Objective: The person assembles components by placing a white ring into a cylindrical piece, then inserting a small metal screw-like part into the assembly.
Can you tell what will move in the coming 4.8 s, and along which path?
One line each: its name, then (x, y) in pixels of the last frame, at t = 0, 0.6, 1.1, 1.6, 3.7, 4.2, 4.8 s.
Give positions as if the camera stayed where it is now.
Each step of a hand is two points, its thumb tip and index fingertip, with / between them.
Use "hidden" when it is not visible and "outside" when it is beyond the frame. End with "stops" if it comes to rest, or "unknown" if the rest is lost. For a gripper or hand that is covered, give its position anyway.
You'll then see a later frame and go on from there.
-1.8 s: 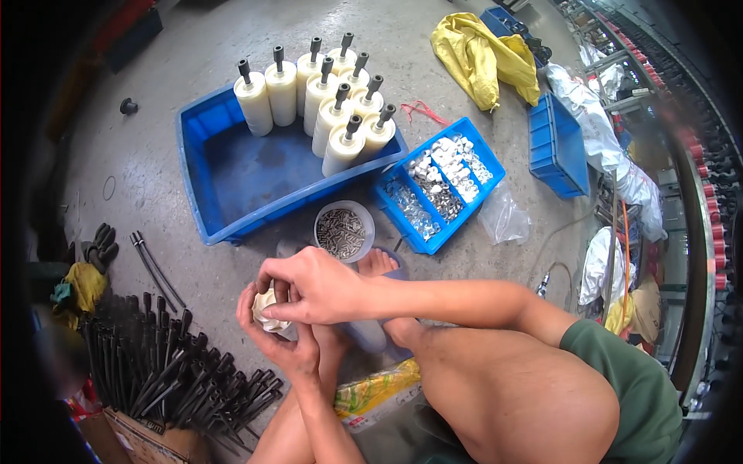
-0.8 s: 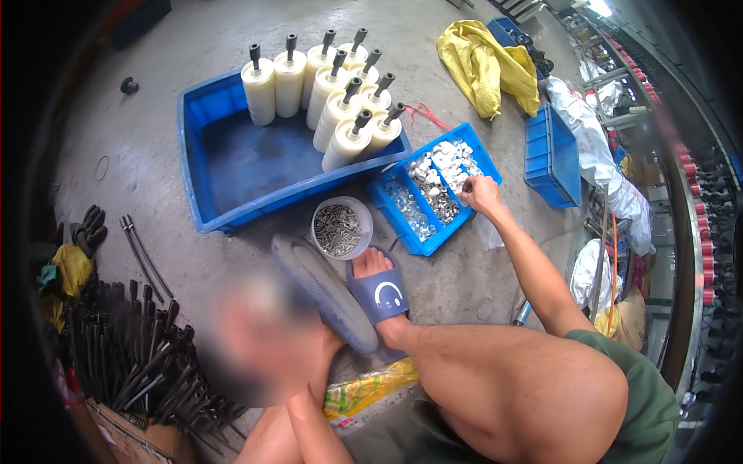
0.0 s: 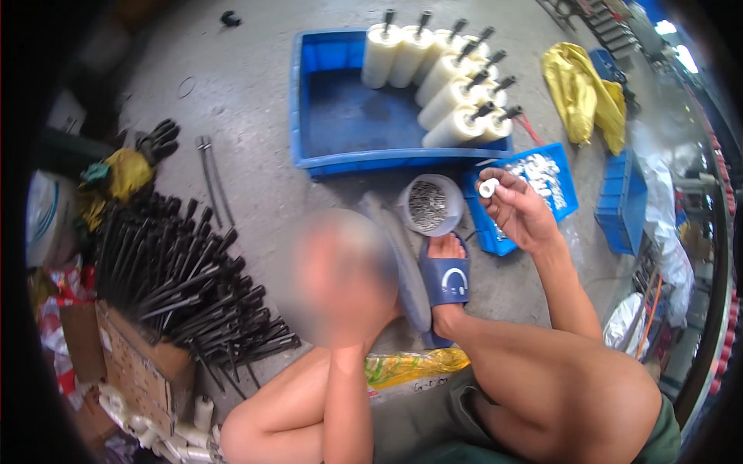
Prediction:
cream plastic roller with black shaft: (358, 241) (349, 238) (339, 243) (329, 248) (345, 246) (344, 249) (355, 252)
small white plastic ring: (489, 187) (365, 237) (339, 246) (318, 253) (355, 258) hidden hidden
left hand: (355, 259)/(337, 236) (361, 247)/(353, 226) (348, 250)/(329, 232) (332, 253)/(321, 237) (365, 265)/(349, 243) (357, 257)/(342, 238) (367, 260)/(355, 239)
right hand: (488, 189)/(470, 173) (375, 247)/(369, 232) (344, 260)/(341, 247) (368, 242)/(366, 206) (359, 250)/(371, 244) (424, 205)/(422, 203) (413, 208)/(415, 204)

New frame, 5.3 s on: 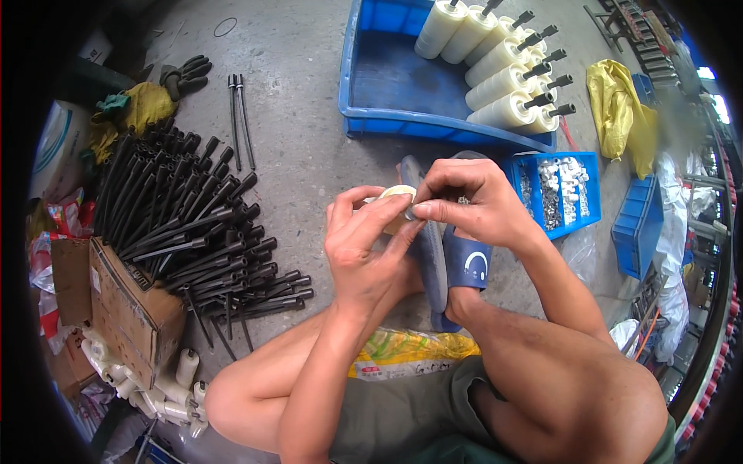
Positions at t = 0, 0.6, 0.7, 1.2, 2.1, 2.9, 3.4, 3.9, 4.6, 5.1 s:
cream plastic roller with black shaft: (397, 203) (377, 209) (374, 217) (376, 216) (270, 244) hidden hidden hidden hidden hidden
cream plastic roller with black shaft: (439, 29) (439, 29) (439, 29) (439, 29) (439, 29) (419, 30) outside (355, 206) (386, 215) (398, 221)
small white plastic ring: (409, 215) (384, 209) hidden hidden hidden hidden hidden hidden hidden hidden
small metal screw: (413, 210) (385, 206) hidden hidden hidden hidden hidden hidden hidden hidden
left hand: (410, 223)/(405, 195) (390, 218)/(377, 189) (384, 208)/(370, 189) (384, 212)/(365, 191) (247, 253)/(234, 248) (252, 296)/(237, 293) (341, 137)/(348, 135) (253, 197)/(280, 171) (376, 216)/(351, 211) (391, 218)/(361, 195)
right hand: (417, 217)/(422, 206) (396, 214)/(407, 201) (389, 218)/(397, 205) (392, 214)/(404, 203) (447, 46)/(445, 53) (395, 56)/(422, 50) (381, 39)/(401, 26) (423, 205)/(440, 156) (551, 201)/(554, 199) (559, 212)/(561, 208)

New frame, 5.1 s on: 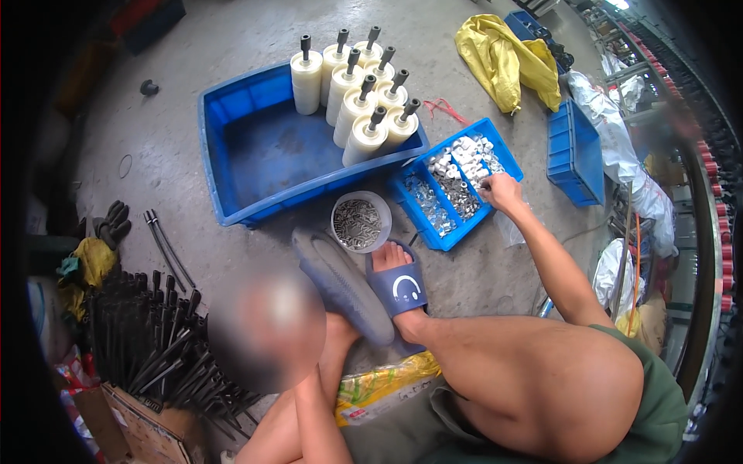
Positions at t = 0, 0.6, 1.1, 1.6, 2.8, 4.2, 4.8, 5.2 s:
cream plastic roller with black shaft: (283, 304) (258, 318) (279, 297) (280, 298) (271, 305) (268, 317) (265, 318) (268, 312)
small white plastic ring: hidden hidden hidden hidden (440, 171) hidden (265, 322) (274, 310)
left hand: (296, 292)/(261, 287) (303, 282)/(262, 278) (307, 276)/(265, 270) (308, 278)/(270, 273) (317, 279)/(275, 273) (310, 285)/(275, 278) (298, 302)/(251, 290) (284, 303)/(266, 290)
right hand: (479, 190)/(480, 185) (277, 301)/(275, 293) (274, 293)/(274, 271) (452, 174)/(451, 162) (435, 182)/(432, 167) (302, 314)/(282, 304) (355, 199)/(365, 192) (438, 220)/(438, 214)

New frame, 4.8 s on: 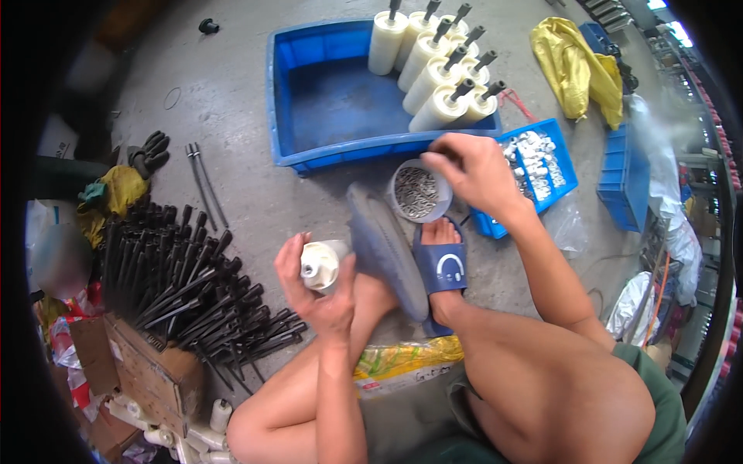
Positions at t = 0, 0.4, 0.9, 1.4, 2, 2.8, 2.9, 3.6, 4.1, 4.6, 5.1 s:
cream plastic roller with black shaft: (323, 263) (330, 256) (342, 257) (347, 256) (352, 249) (351, 244) (351, 243) (354, 241) (339, 250) (338, 259) (338, 268)
small white plastic ring: (310, 270) (324, 259) (344, 260) (350, 258) (365, 256) hidden hidden hidden hidden hidden (349, 253)
flat metal washer: hidden hidden hidden hidden (366, 253) (357, 244) (357, 243) (366, 249) (360, 250) (355, 251) (349, 252)
small metal screw: hidden hidden hidden hidden hidden hidden hidden (365, 246) (347, 245) (348, 249) (349, 252)
left hand: (350, 256)/(303, 234) (336, 254)/(321, 237) (352, 263)/(336, 249) (360, 265)/(347, 249) (369, 264)/(357, 244) (358, 253)/(349, 234) (360, 252)/(350, 232) (371, 256)/(361, 233) (363, 260)/(347, 235) (357, 255)/(337, 238) (359, 255)/(342, 248)
right hand: (431, 164)/(440, 159) (494, 206)/(495, 201) (501, 212)/(504, 209) (502, 203)/(504, 198) (369, 255)/(378, 250) (433, 199)/(434, 194) (424, 194)/(425, 187) (378, 248)/(376, 236) (360, 251)/(371, 244) (352, 250)/(366, 244) (337, 216)/(354, 215)

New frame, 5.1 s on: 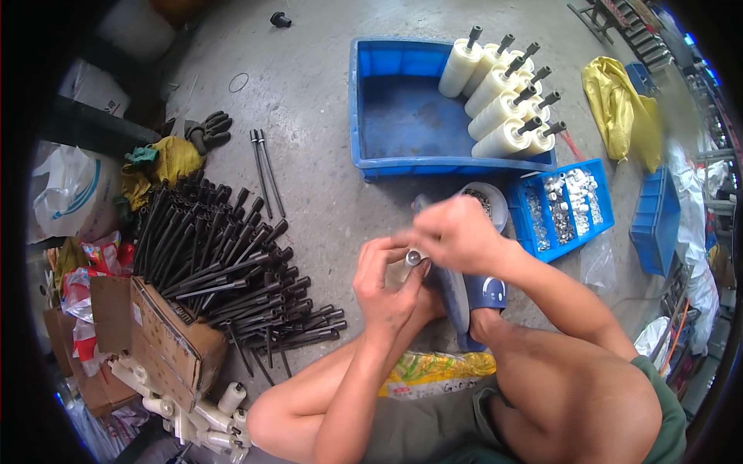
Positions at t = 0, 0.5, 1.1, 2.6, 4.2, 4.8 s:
cream plastic roller with black shaft: (401, 270) (268, 311) hidden hidden hidden hidden
cream plastic roller with black shaft: (460, 67) (461, 65) (443, 54) (399, 254) (392, 251) (404, 252)
small white plastic ring: (413, 259) (226, 358) hidden hidden hidden hidden
left hand: (421, 261)/(408, 252) (233, 355)/(218, 354) (109, 339)/(103, 342) (370, 250)/(362, 250) (406, 252)/(376, 226) (423, 254)/(406, 231)
right hand: (410, 223)/(423, 224) (430, 81)/(451, 84) (416, 73)/(430, 62) (578, 225)/(580, 219) (441, 181)/(446, 179) (570, 179)/(579, 166)

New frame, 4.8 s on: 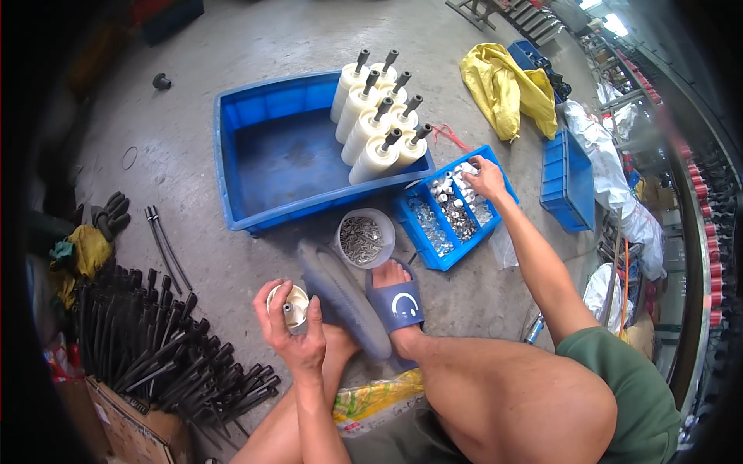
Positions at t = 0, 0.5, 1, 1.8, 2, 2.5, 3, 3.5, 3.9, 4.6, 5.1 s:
cream plastic roller with black shaft: (289, 306) (289, 303) (292, 301) (300, 288) (306, 291) (296, 291) (283, 308) (285, 308) (294, 304) (297, 306) (294, 297)
small white plastic ring: hidden (466, 176) (471, 169) (305, 290) (303, 286) (300, 290) (286, 299) (271, 308) (289, 308) (295, 306) hidden
left hand: (315, 299)/(291, 283) (314, 297)/(290, 281) (318, 295)/(295, 277) (329, 290)/(303, 269) (329, 289)/(296, 267) (316, 294)/(277, 270) (308, 300)/(272, 276) (299, 299)/(274, 287) (300, 302)/(283, 286) (302, 306)/(283, 289) (301, 296)/(286, 282)
right hand: (462, 174)/(470, 158) (461, 179)/(467, 172) (466, 171)/(472, 162) (311, 299)/(296, 290) (312, 295)/(291, 285) (302, 301)/(292, 286) (287, 309)/(282, 288) (416, 203)/(414, 197) (435, 223)/(437, 220) (298, 302)/(298, 292) (347, 229)/(340, 223)

